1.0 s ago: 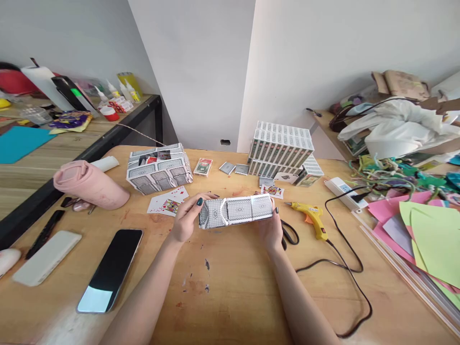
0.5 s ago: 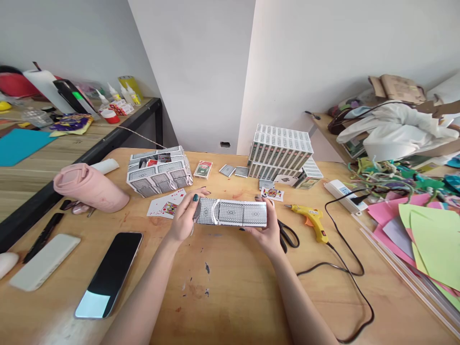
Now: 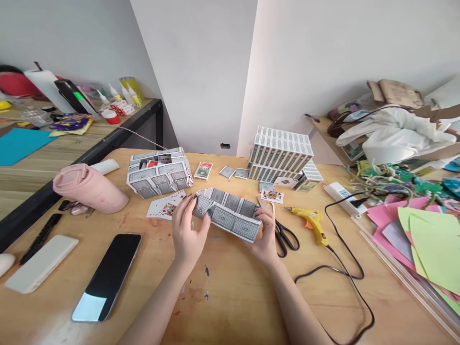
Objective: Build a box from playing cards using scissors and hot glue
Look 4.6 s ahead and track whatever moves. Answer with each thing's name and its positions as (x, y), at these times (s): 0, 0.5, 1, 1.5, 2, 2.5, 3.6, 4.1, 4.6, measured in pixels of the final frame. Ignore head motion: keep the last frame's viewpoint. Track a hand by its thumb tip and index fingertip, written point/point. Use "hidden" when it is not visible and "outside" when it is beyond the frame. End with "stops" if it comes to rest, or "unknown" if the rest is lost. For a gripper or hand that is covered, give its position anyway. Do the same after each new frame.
unfinished playing-card box: (228, 214) (225, 214) (232, 210) (232, 209) (223, 215) (224, 219) (222, 215) (216, 212) (227, 213)
single playing card with gray patterned back: (167, 210) (167, 210) (177, 214) (182, 213) (223, 255) (230, 255) (256, 223) (249, 194) (256, 199)
left hand: (205, 214)/(198, 199) (198, 215)/(194, 206) (185, 213)/(174, 203) (174, 213)/(176, 209) (213, 241)/(215, 246) (223, 247)/(226, 247) (229, 208)/(224, 214) (221, 202)/(217, 207) (248, 216)/(246, 216)
right hand: (242, 233)/(257, 218) (241, 234)/(245, 226) (246, 232)/(251, 227) (245, 230)/(254, 221) (247, 232)/(260, 206) (257, 239)/(261, 238) (261, 218)/(258, 219) (254, 191)/(254, 185) (260, 196)/(261, 189)

